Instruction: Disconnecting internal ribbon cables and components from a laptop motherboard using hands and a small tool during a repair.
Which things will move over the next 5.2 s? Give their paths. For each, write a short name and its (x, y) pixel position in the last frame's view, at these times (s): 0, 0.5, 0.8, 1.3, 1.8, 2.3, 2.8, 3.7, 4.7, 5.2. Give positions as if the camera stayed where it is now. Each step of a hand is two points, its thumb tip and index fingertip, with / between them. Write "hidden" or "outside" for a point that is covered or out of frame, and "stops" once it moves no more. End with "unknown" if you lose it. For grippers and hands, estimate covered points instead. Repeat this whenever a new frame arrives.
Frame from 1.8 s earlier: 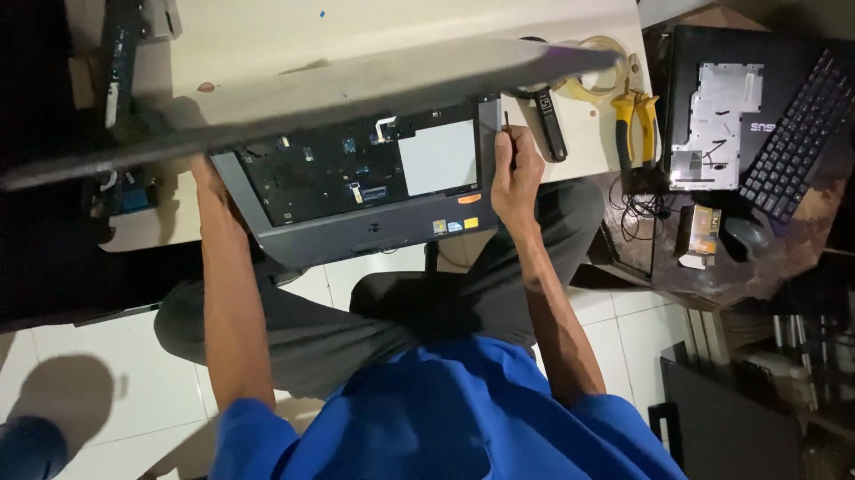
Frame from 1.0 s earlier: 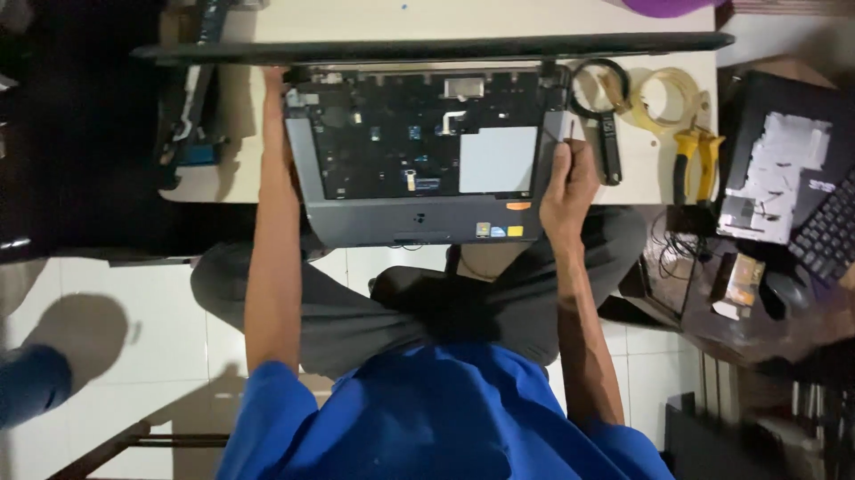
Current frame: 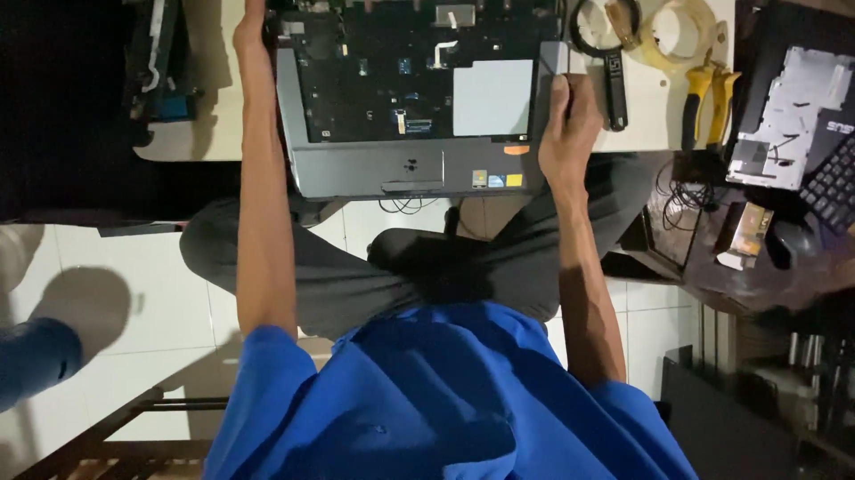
small orange screwdriver: (568, 77) (557, 75) (557, 73) (561, 72) (571, 117) (568, 142) (567, 143) (531, 93) (495, 56) (456, 63)
left hand: (256, 1)/outside (287, 2)/(293, 1) (294, 3)/(293, 15) (294, 9)/(288, 6) (489, 186)/(486, 170) (512, 187)/(517, 161) (448, 154)/(441, 139) (377, 103)/(378, 92) (378, 108)/(378, 101) (377, 108)/(377, 105)
right hand: (563, 84)/(554, 96) (555, 75)/(555, 103) (553, 73)/(556, 102) (556, 71)/(557, 99) (562, 113)/(555, 119) (560, 137)/(552, 139) (559, 141)/(552, 145) (559, 72)/(518, 80) (499, 76)/(476, 62) (445, 80)/(464, 38)

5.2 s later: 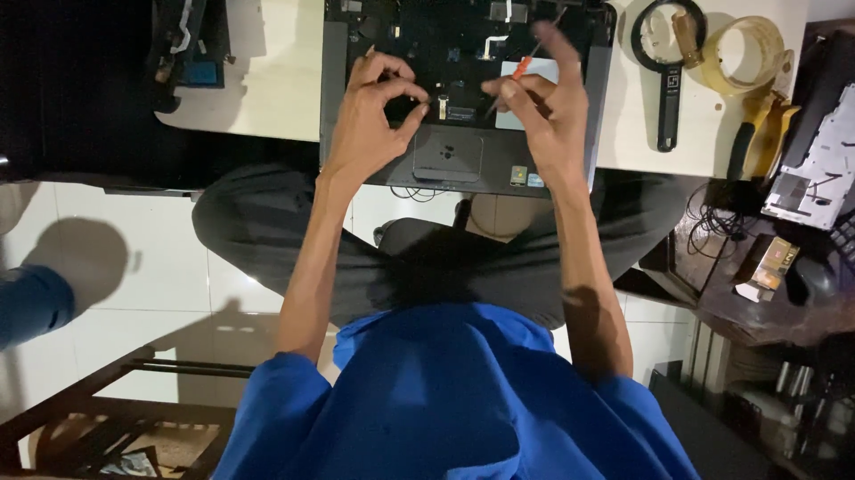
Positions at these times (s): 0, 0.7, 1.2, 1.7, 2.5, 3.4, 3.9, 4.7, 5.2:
small orange screwdriver: (521, 68) (495, 71) (495, 70) (495, 71) (496, 72) (494, 72) (495, 72) (508, 70) (504, 75)
left hand: (424, 103)/(425, 99) (426, 103)/(427, 98) (426, 103)/(429, 99) (424, 105)/(430, 102) (427, 101)/(430, 100) (427, 100)/(429, 101) (428, 100)/(429, 100) (448, 116)/(433, 108) (434, 116)/(432, 111)
right hand: (508, 86)/(533, 42) (476, 76)/(489, 69) (477, 77)/(490, 72) (477, 77)/(489, 71) (474, 78)/(487, 75) (472, 78)/(485, 75) (472, 80)/(485, 76) (485, 72)/(495, 72) (485, 77)/(494, 78)

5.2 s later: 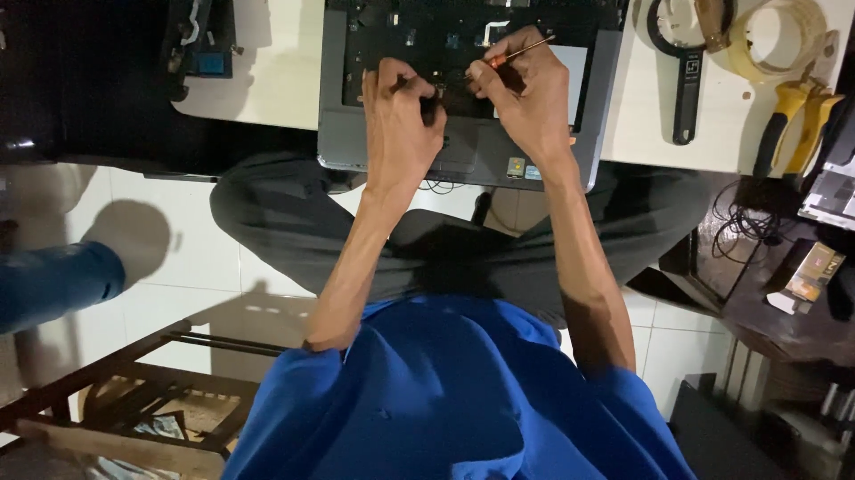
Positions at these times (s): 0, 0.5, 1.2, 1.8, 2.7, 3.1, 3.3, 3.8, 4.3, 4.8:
small orange screwdriver: (497, 61) (495, 64) (492, 75) (501, 93) (492, 99) stops
left hand: (433, 105)/(430, 99) (438, 103)/(424, 98) (441, 105)/(424, 100) (434, 122)/(417, 107) (426, 126)/(433, 102) stops
right hand: (477, 63)/(487, 64) (476, 65)/(486, 67) (482, 76)/(471, 57) (494, 94)/(487, 83) (478, 100)/(475, 91) (481, 92)/(477, 93) (476, 92)/(475, 91) (479, 91)/(478, 93) (481, 91)/(479, 92) (473, 89)/(471, 91)

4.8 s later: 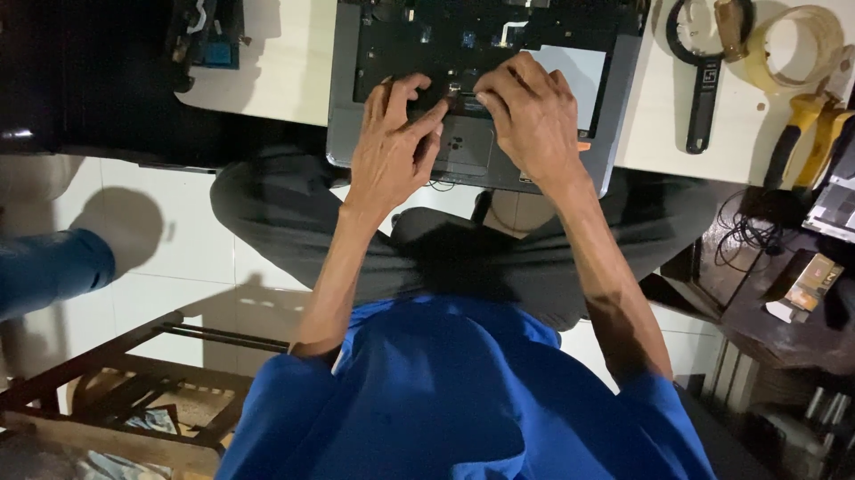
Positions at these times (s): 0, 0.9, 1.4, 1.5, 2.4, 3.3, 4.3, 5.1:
left hand: (434, 126)/(445, 105) (432, 98)/(440, 83) (434, 90)/(439, 81) (432, 88)/(440, 79) (434, 91)/(437, 81) (440, 101)/(447, 93) (442, 101)/(449, 93) (452, 123)/(448, 107)

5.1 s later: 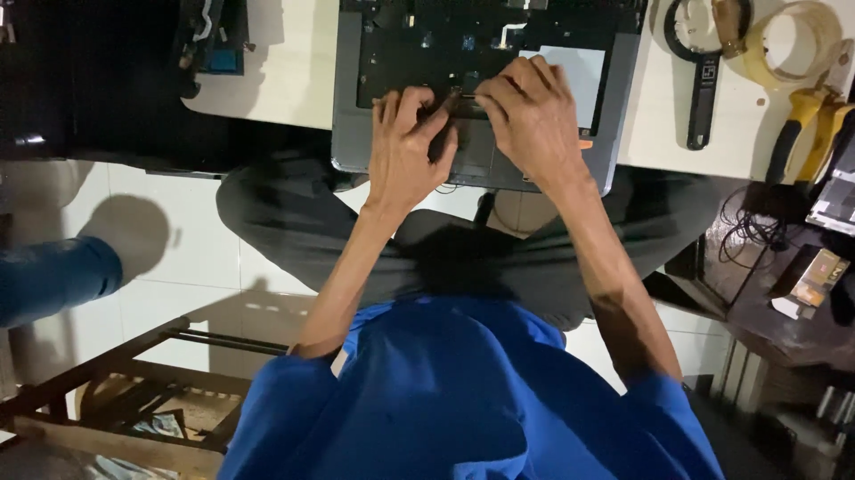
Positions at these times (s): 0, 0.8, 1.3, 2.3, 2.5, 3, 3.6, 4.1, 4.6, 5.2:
small orange screwdriver: (500, 96) (502, 94) (501, 97) (508, 94) (508, 95) (499, 96) (494, 96) (496, 95) (488, 87) (484, 86)
left hand: (453, 125)/(450, 110) (453, 124)/(448, 115) (452, 121)/(447, 107) (451, 101)/(441, 102) (451, 100)/(439, 97) (444, 112)/(438, 101) (440, 124)/(447, 112) (439, 117)/(444, 99) (435, 88)/(435, 81) (437, 90)/(435, 79)
right hand: (482, 87)/(484, 90) (487, 90)/(479, 87) (486, 90)/(479, 90) (501, 91)/(489, 87) (504, 96)/(492, 92) (485, 91)/(482, 89) (486, 91)/(480, 90) (488, 89)/(482, 86) (469, 86)/(471, 81) (463, 86)/(466, 79)

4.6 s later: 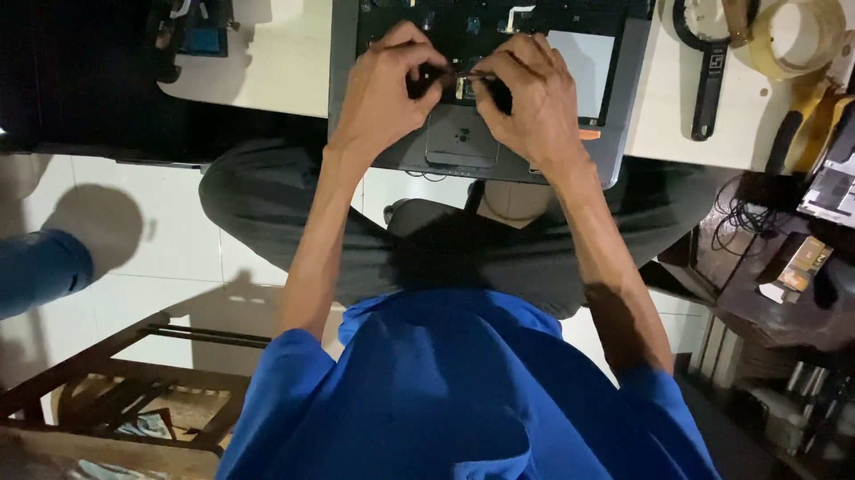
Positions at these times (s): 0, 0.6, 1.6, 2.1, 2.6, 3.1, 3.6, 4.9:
open gray laptop with keyboard removed: (485, 52) (485, 52) (486, 48) (457, 66) (450, 30) stops
small orange screwdriver: (500, 77) (494, 76) (618, 207) (647, 160) (682, 2) (582, 59) (524, 80) (523, 63)
left hand: (443, 77)/(443, 70) (444, 80)/(443, 68) outside outside (266, 38)/(292, 51) (334, 109)/(277, 94) (460, 48)/(465, 41) (471, 53)/(459, 50)
right hand: (478, 76)/(482, 70) (472, 75)/(476, 68) (598, 184)/(606, 185) (621, 133)/(642, 174) outside/(678, 24) (556, 43)/(558, 40) (490, 74)/(500, 66) (501, 61)/(532, 80)

